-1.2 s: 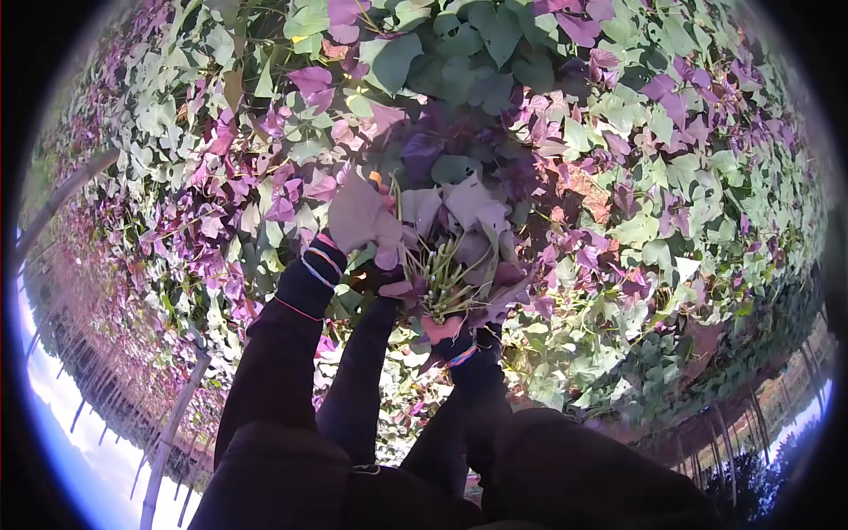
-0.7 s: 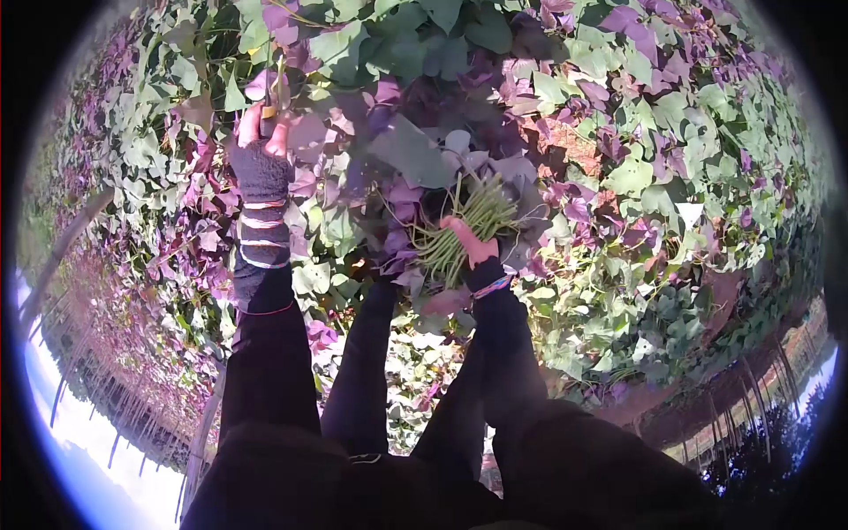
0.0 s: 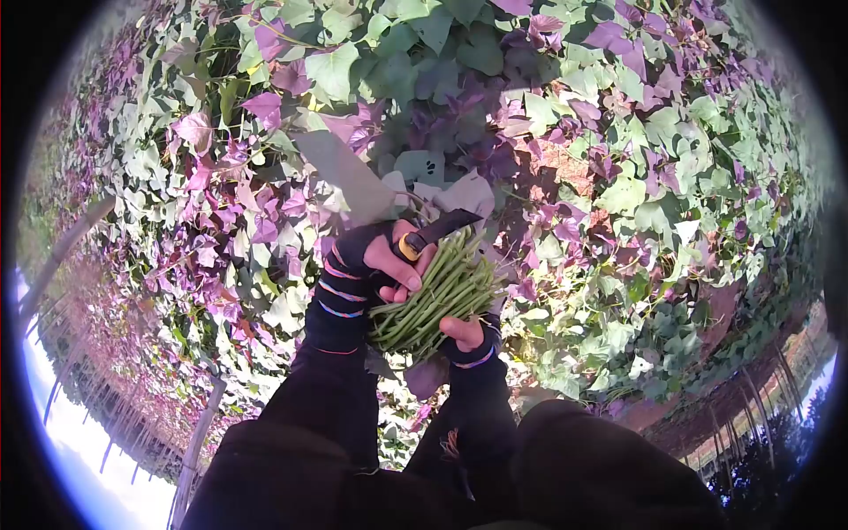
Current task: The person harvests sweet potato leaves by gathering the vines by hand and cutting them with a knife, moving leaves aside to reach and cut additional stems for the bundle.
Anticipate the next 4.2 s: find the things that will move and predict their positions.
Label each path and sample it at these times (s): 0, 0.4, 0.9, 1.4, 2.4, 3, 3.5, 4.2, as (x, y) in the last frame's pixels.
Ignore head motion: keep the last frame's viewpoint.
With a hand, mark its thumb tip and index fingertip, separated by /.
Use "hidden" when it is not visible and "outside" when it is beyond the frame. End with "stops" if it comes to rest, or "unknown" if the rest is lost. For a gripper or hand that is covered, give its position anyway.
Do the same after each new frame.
bundle of sweet potato leaves: (431, 289) (471, 280) (358, 231) (395, 241) (528, 504) outside outside outside
knife with yellow-orange handle: (427, 236) (413, 135) (345, 255) (306, 173) hidden outside outside hidden
long sweet potato vine stem: hidden hidden (312, 154) (333, 185) outside hidden hidden hidden
left hand: (415, 293)/(404, 285) (398, 139)/(396, 133) (349, 259)/(346, 251) (290, 175)/(285, 176) unknown
right hand: (451, 323)/(421, 275) (466, 272)/(461, 268) (344, 228)/(347, 240) (381, 269)/(388, 266) outside/(485, 471) outside outside outside

